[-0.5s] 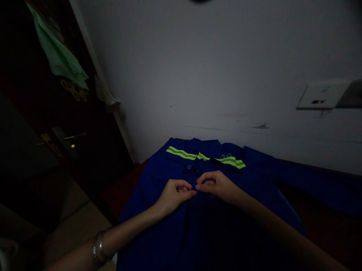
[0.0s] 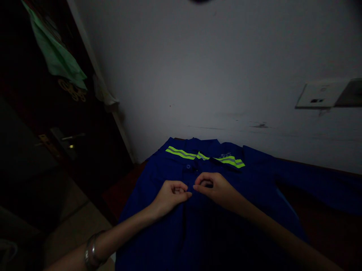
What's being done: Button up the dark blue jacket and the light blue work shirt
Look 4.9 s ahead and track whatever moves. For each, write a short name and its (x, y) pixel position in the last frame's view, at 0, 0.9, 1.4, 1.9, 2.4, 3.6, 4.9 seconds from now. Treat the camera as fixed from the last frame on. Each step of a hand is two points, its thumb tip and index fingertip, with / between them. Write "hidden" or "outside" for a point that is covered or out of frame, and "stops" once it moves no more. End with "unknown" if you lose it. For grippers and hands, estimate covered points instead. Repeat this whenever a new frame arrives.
left hand: (195, 195)/(188, 195) (194, 194)/(188, 196) (188, 187)/(189, 189) (191, 188)/(194, 192) (191, 188)/(193, 192) stops
right hand: (194, 187)/(195, 188) (195, 191)/(194, 191) (196, 187)/(197, 188) (197, 188)/(196, 189) (198, 190)/(197, 188) (198, 194)/(194, 192) (200, 194)/(199, 196)

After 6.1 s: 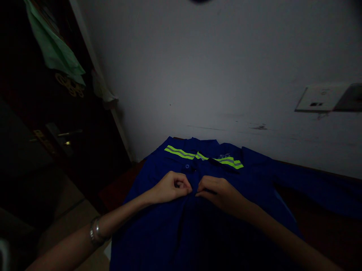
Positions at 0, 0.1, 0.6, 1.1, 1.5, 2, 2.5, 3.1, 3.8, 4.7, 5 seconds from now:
left hand: (190, 192)/(190, 195) (191, 192)/(190, 194) (193, 190)/(191, 193) (174, 169)/(173, 173) (175, 169)/(175, 169) (196, 206)/(192, 197) (196, 193)/(194, 197) (199, 188)/(196, 194) (197, 186)/(194, 195) (195, 199)/(187, 205) (196, 202)/(188, 208)
right hand: (199, 194)/(199, 196) (200, 194)/(200, 196) (200, 193)/(201, 196) (212, 190)/(213, 193) (210, 177)/(208, 176) (215, 168)/(210, 169) (224, 168)/(220, 166) (213, 186)/(208, 184) (198, 194)/(201, 193) (194, 198)/(196, 197) (193, 200)/(195, 200)

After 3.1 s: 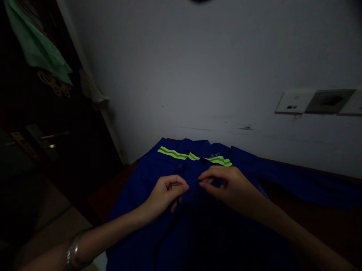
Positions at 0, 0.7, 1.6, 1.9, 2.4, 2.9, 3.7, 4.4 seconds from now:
left hand: (190, 186)/(187, 192) (188, 184)/(185, 193) (186, 197)/(179, 203) (187, 200)/(179, 206) (185, 202)/(178, 208) (187, 199)/(179, 205) (184, 194)/(183, 186) (184, 184)/(181, 188)
right hand: (203, 183)/(198, 182) (189, 192)/(192, 191) (185, 196)/(187, 195) (185, 198)/(187, 198) (186, 198)/(188, 198) (188, 198)/(186, 200) (187, 194)/(184, 194) (187, 191)/(182, 182)

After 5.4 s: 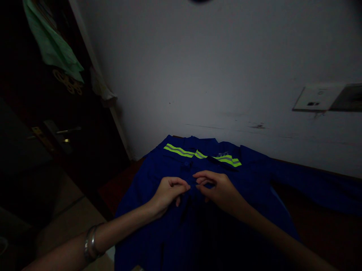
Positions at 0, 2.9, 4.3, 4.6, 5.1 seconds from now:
dark blue jacket with reflective stripes: (199, 203) (196, 183) (198, 181) (199, 182) (199, 184)
left hand: (190, 187)/(189, 190) (159, 125)/(159, 127) (161, 146)/(167, 143) (158, 137)/(160, 138) (174, 118)/(173, 120)
right hand: (197, 186)/(192, 179) (187, 219)/(177, 214) (224, 161)/(217, 161) (225, 162)/(218, 162) (219, 154)/(214, 146)

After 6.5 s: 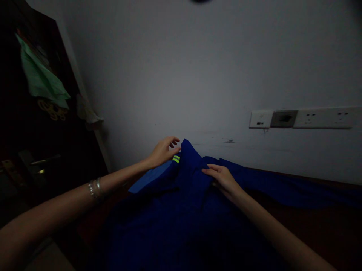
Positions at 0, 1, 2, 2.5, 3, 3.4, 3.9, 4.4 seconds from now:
dark blue jacket with reflective stripes: (184, 211) (187, 211) (192, 212) (194, 210) (195, 212) (195, 211) (200, 215) (200, 217)
left hand: (181, 149)/(181, 143) (193, 180)/(195, 182) (201, 195)/(204, 192) (203, 187)/(204, 188) (206, 189)/(210, 190) (200, 191)/(201, 188) (202, 198)/(201, 205) (200, 201)/(200, 205)
right hand: (202, 170)/(199, 168) (220, 186)/(221, 199) (211, 186)/(203, 184) (210, 193)/(207, 190) (210, 193)/(209, 192) (216, 191)/(210, 189) (212, 202)/(205, 200) (211, 201)/(206, 200)

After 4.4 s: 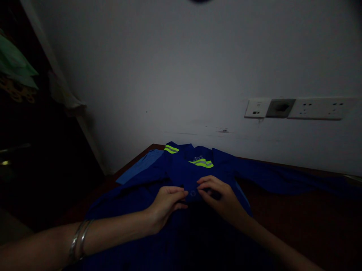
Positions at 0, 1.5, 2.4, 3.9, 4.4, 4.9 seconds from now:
left hand: (190, 194)/(190, 198) (193, 196)/(186, 200) (190, 197)/(183, 201) (189, 181)/(186, 186) (185, 182)/(186, 183) (186, 184)/(189, 183)
right hand: (202, 193)/(197, 192) (196, 198)/(196, 200) (197, 193)/(197, 195) (189, 192)/(188, 187) (192, 187)/(187, 187) (194, 180)/(191, 181)

